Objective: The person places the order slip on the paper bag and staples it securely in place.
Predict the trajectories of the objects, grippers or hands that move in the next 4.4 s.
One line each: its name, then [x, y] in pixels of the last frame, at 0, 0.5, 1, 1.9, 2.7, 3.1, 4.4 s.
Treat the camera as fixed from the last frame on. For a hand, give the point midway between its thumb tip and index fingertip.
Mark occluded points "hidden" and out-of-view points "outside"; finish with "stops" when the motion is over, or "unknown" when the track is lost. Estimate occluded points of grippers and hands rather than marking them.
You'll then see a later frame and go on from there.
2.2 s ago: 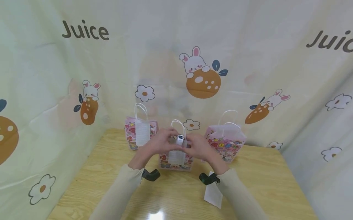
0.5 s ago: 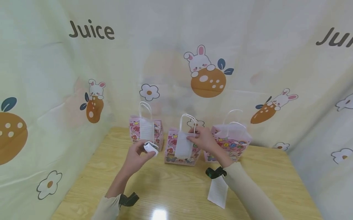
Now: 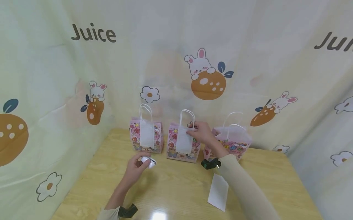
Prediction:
small white stapler: [148, 162] [149, 165] [150, 165] [135, 169] [133, 171] stops
left hand: [157, 157] [160, 164] [160, 163] [146, 168] [144, 169] [143, 166] [177, 185]
right hand: [193, 129] [192, 125] [197, 124] [218, 173] [233, 178] [232, 177] [236, 173]

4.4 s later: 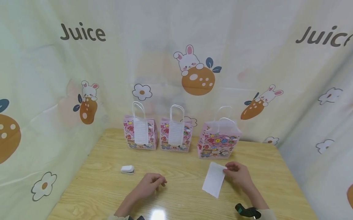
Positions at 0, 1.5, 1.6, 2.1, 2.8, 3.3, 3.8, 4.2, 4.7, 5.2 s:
pink patterned paper bag: [218, 140] [218, 140] [218, 140] [210, 139] [204, 154] [199, 158] [197, 159] [192, 162] [182, 164] [174, 164]
white paper order slip: [214, 179] [219, 141] [219, 141] [212, 143] [204, 158] [203, 161] [201, 160] [195, 160] [183, 163] [176, 163]
left hand: [171, 179] [182, 160] [186, 155] [204, 135] [201, 145] [199, 147] [196, 145] [194, 146] [186, 149] [176, 148]
right hand: [229, 166] [233, 134] [233, 134] [229, 137] [222, 151] [217, 150] [215, 147] [211, 148] [199, 151] [190, 151]

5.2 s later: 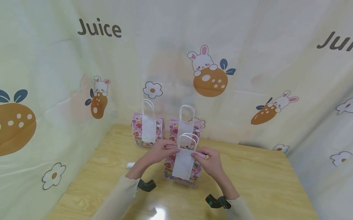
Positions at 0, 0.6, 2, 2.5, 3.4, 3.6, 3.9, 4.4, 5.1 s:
small white stapler: [131, 166] [133, 166] [138, 160] [153, 157] [181, 149] [184, 149] stops
left hand: [183, 148] [143, 158] [149, 159] [162, 154] [190, 148] [192, 148] [192, 148] [193, 148] [194, 152]

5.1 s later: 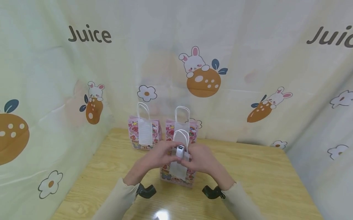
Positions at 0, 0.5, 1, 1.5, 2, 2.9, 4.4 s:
small white stapler: [180, 152] [179, 154] [179, 155] [174, 151] [152, 150] [138, 163] [143, 165]
pink patterned paper bag: [178, 167] [177, 168] [176, 169] [177, 169] [187, 168] [224, 155] [219, 142]
white paper order slip: [178, 168] [177, 169] [175, 170] [177, 169] [189, 166] [225, 151] [221, 139]
left hand: [190, 153] [189, 155] [187, 155] [185, 152] [161, 147] [151, 163] [155, 165]
right hand: [189, 158] [188, 159] [186, 159] [187, 156] [197, 155] [233, 139] [229, 129]

